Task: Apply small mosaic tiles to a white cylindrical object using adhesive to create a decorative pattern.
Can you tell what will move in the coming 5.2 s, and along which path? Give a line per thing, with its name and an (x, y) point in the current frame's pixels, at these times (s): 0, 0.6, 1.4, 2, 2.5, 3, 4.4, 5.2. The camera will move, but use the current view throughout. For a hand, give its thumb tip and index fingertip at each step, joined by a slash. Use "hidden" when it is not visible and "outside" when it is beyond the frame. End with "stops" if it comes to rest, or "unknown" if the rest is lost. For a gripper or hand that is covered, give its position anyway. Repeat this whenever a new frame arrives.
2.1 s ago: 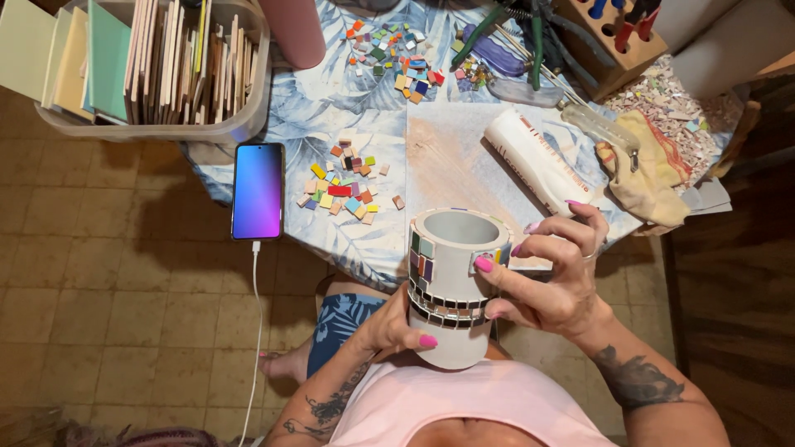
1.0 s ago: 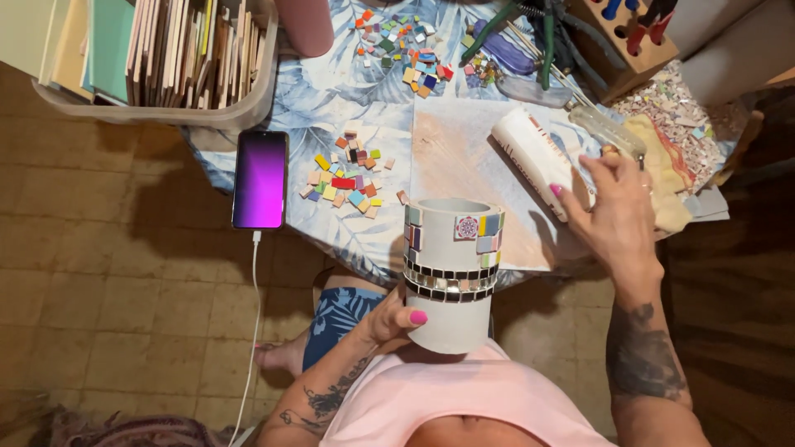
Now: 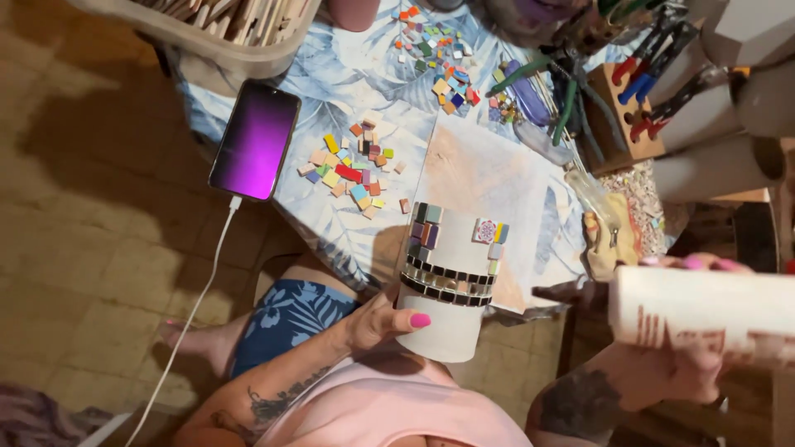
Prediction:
white cylindrical mosaic pot: (450, 282) (450, 279) (447, 279) (448, 278) (449, 278) (450, 278) (448, 257) (449, 253)
white adhesive bottle: (702, 317) (652, 321) (654, 316) (653, 319) (663, 327) (673, 319) (586, 228) (586, 228)
left hand: (455, 333)/(462, 282) (427, 320)/(452, 301) (425, 318)/(450, 290) (425, 317)/(447, 273) (427, 318)/(451, 284) (428, 317)/(452, 280) (431, 292)/(449, 251) (432, 286)/(451, 244)
right hand: (710, 326)/(744, 253) (605, 324)/(674, 291) (647, 338)/(652, 267) (618, 318)/(637, 271) (599, 317)/(663, 284) (620, 320)/(699, 291) (555, 96)/(549, 90) (557, 92)/(549, 80)

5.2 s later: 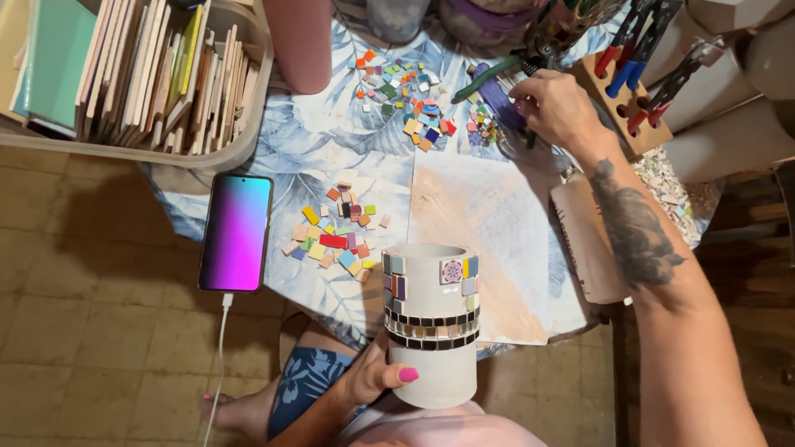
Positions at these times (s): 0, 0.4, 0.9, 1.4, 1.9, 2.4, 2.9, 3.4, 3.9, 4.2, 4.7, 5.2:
small pink square tile: hidden hidden hidden hidden hidden (487, 309) (464, 319) (454, 320) (461, 313) (464, 310) (457, 300) (464, 309)
left hand: (416, 369)/(434, 309) (415, 368)/(432, 306) (412, 372)/(435, 311) (412, 371)/(434, 308) (413, 376)/(430, 312) (431, 376)/(439, 313) (432, 381)/(440, 314) (433, 379)/(439, 315) (433, 382)/(441, 307) (432, 383)/(441, 312) (425, 378)/(434, 309) (432, 379)/(439, 305)
right hand: (526, 108)/(515, 97) (501, 126)/(495, 120) (485, 125)/(485, 122) (477, 128)/(467, 120) (482, 124)/(488, 124) (496, 319)/(501, 315) (471, 318)/(469, 324) (468, 320)/(459, 328) (482, 380)/(462, 317) (472, 378)/(462, 315) (489, 385)/(474, 325) (480, 375)/(470, 321)

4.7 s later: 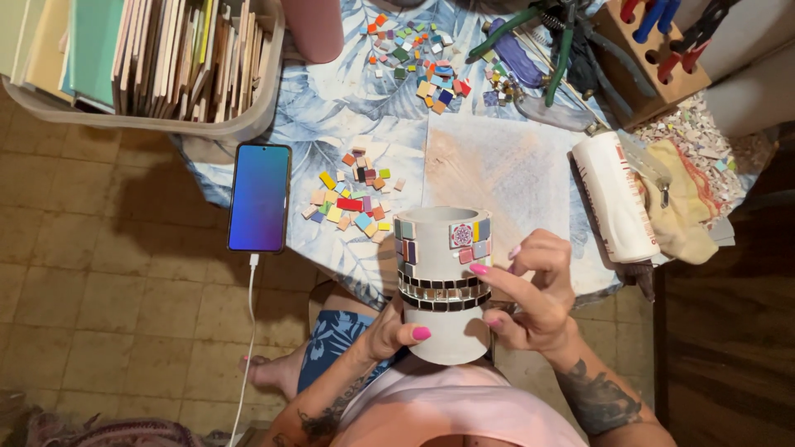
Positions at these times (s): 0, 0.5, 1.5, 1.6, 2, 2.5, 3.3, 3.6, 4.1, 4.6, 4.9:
small pink square tile: (466, 256) (465, 254) (466, 254) (467, 254) (466, 253) (468, 253) (459, 258) (457, 260) (459, 270) stops
left hand: (434, 328)/(444, 266) (441, 329)/(448, 261) (438, 330)/(446, 263) (436, 330)/(445, 265) (440, 330)/(448, 260) (441, 331)/(449, 263) (426, 331)/(441, 281) (427, 333)/(444, 282) (424, 333)/(437, 281) stops
right hand: (488, 324)/(474, 269) (480, 316)/(471, 266) (479, 315)/(474, 265) (481, 317)/(478, 265) (471, 321)/(467, 257) (470, 325)/(465, 258) (481, 371)/(463, 291) (488, 366)/(473, 284) (485, 365)/(470, 283) stops

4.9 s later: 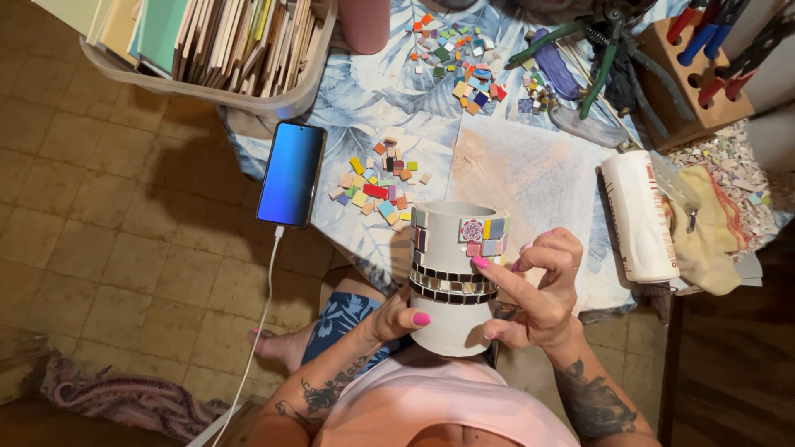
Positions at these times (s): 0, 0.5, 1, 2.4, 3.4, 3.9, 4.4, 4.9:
left hand: (432, 314)/(450, 267) (434, 316)/(453, 266) (434, 315)/(451, 265) (443, 319)/(461, 259) (434, 329)/(454, 285) (451, 322)/(450, 269) (426, 323)/(445, 263) (421, 325)/(434, 265)
right hand: (486, 338)/(481, 264) (486, 336)/(481, 263) (487, 339)/(481, 264) (460, 316)/(476, 253) (579, 375)/(571, 292) (541, 313)/(537, 265) (549, 224)/(543, 222) (596, 223)/(645, 227)

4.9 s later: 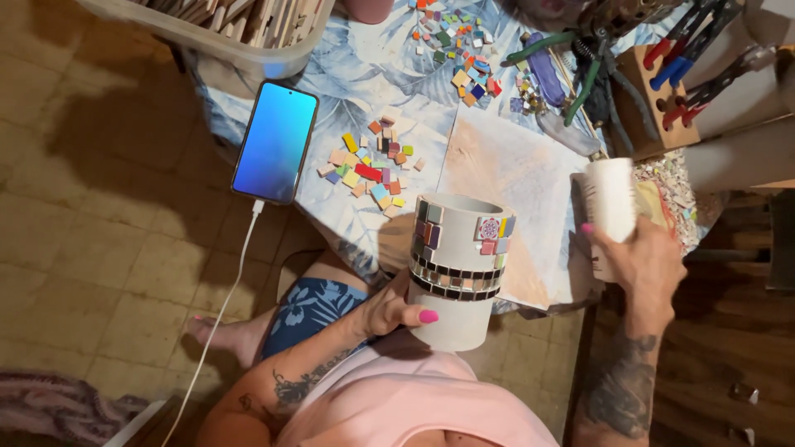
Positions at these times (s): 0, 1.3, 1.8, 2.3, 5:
white cylindrical mosaic pot: (457, 272) (452, 275) (457, 273) (457, 276) (343, 234)
white adhesive bottle: (612, 217) (664, 346) (666, 349) (656, 346) (621, 215)
small pink square tile: (487, 247) (487, 247) (491, 245) (488, 247) (346, 223)
left hand: (434, 318)/(448, 256) (431, 319)/(450, 266) (435, 319)/(455, 266) (437, 320)/(455, 270) (321, 293)/(318, 293)
right hand: (589, 226)/(627, 233) (606, 368)/(652, 311) (664, 373)/(655, 309) (660, 373)/(654, 300) (568, 60)/(565, 50)

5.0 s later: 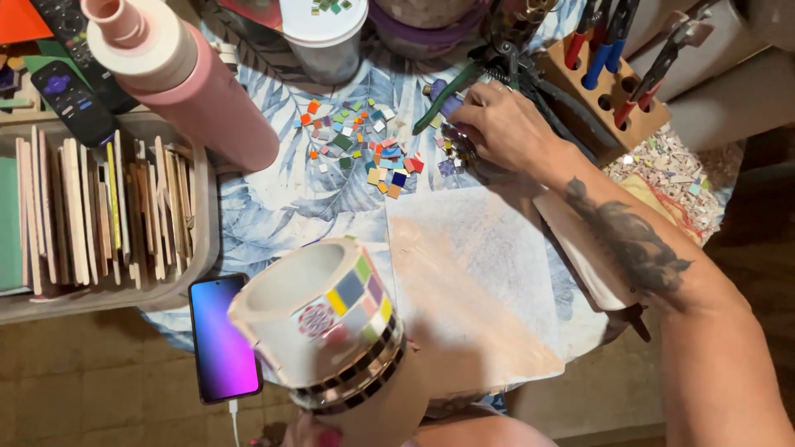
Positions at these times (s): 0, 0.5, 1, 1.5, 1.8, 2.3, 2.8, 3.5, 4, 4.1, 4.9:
white cylindrical mosaic pot: (338, 348) (381, 334) (417, 337) (424, 338) (427, 341) (422, 336) (424, 337) (428, 339) (438, 352) (437, 352) (427, 343)
small pink square tile: (337, 335) (383, 305) (431, 307) (437, 309) (441, 310) (432, 302) (434, 300) (440, 302) (457, 320) (457, 321) (440, 299)
tiny dark mosaic tile: hidden hidden hidden hidden hidden hidden hidden (510, 275) (506, 238) (510, 242) (501, 329)
left hand: (335, 424)/(336, 419) (378, 403)/(382, 339) (415, 399)/(415, 333) (423, 402)/(418, 336) (426, 403)/(420, 334) (420, 393)/(424, 341) (420, 395)/(421, 329) (435, 395)/(436, 332) (442, 413)/(439, 334) (439, 415)/(437, 332) (427, 397)/(430, 333)
right hand: (463, 129)/(455, 120) (474, 125)/(462, 109) (494, 172)/(508, 150) (478, 160)/(473, 139) (475, 162)/(465, 148) (453, 161)/(450, 151) (457, 162)/(459, 159) (507, 281)/(509, 267) (501, 248)/(503, 231) (508, 252)/(509, 235) (505, 338)/(512, 325)

